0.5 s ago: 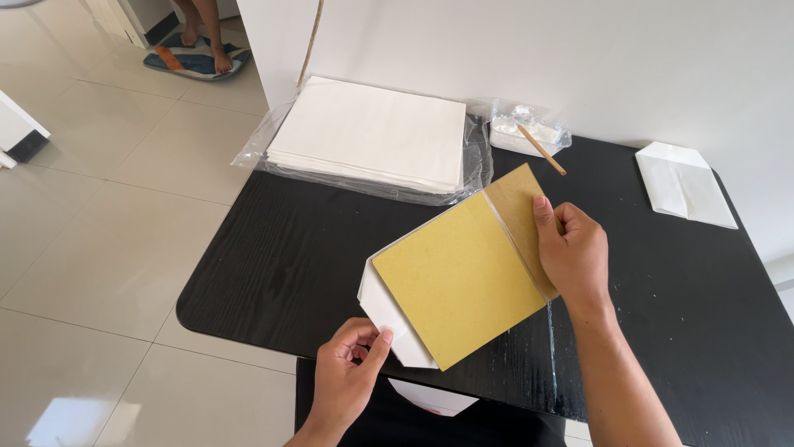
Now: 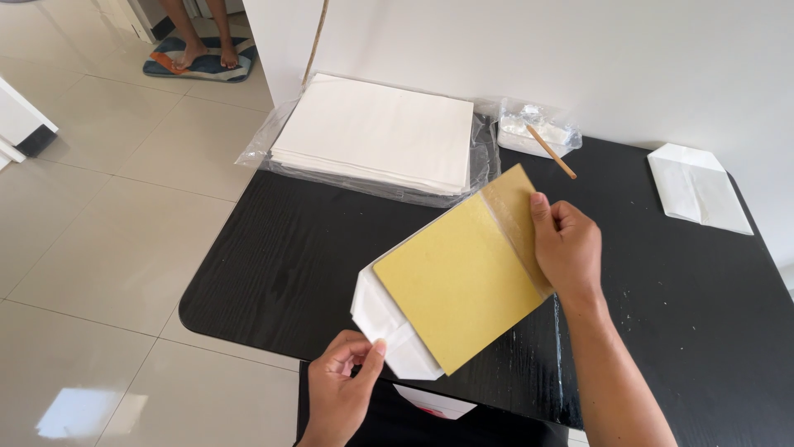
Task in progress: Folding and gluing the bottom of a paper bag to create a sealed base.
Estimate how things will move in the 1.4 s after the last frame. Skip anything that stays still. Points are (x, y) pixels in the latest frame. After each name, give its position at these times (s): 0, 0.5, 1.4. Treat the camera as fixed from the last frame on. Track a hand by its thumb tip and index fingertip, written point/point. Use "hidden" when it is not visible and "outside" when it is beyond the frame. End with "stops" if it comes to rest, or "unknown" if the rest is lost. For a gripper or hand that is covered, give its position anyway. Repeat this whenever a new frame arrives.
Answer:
yellow cardboard template: (462, 271) (495, 246) (453, 234)
white paper bag: (386, 323) (323, 319) (443, 325)
left hand: (382, 346)/(384, 360) (248, 354)/(249, 361) (409, 283)/(408, 288)
right hand: (538, 195)/(557, 239) (551, 166)/(579, 204) (490, 326)/(484, 306)

